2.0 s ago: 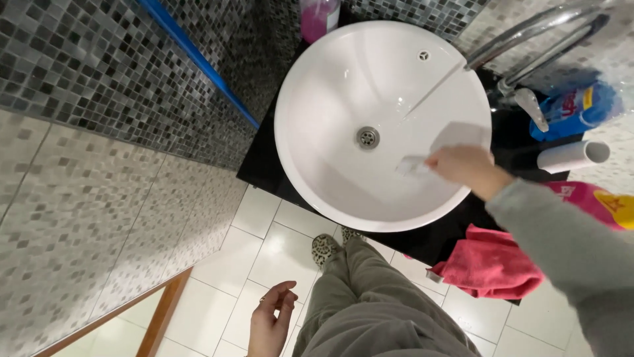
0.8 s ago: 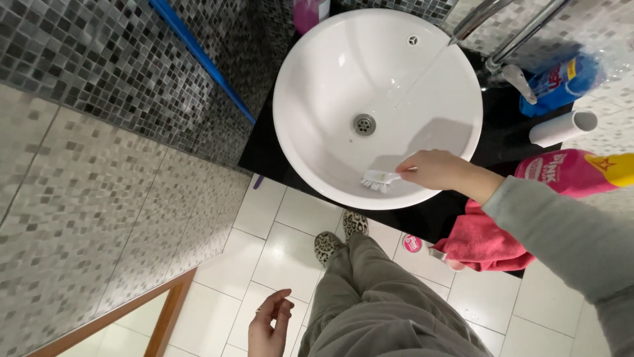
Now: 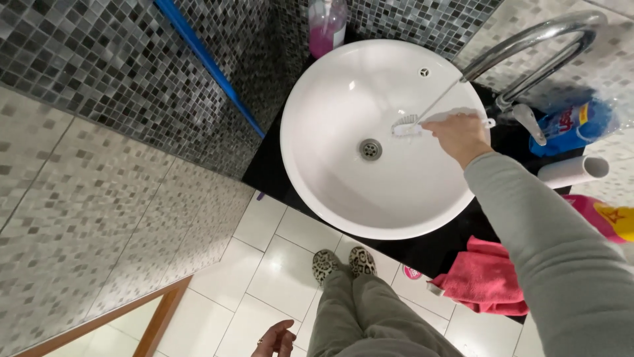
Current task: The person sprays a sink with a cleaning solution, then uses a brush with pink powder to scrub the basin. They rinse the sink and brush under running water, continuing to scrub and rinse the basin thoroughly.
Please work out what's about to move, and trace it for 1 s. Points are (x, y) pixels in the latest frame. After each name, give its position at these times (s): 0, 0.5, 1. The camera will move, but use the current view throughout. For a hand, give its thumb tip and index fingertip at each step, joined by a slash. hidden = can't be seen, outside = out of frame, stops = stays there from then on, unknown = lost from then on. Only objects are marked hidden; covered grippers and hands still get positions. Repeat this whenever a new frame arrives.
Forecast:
white scrub brush: (418, 127) (423, 149) (398, 199)
left hand: (287, 336)/(292, 324) (300, 333)/(304, 322) (300, 338)/(303, 326)
right hand: (446, 130)/(424, 127) (438, 146)/(431, 147) (422, 191)/(407, 194)

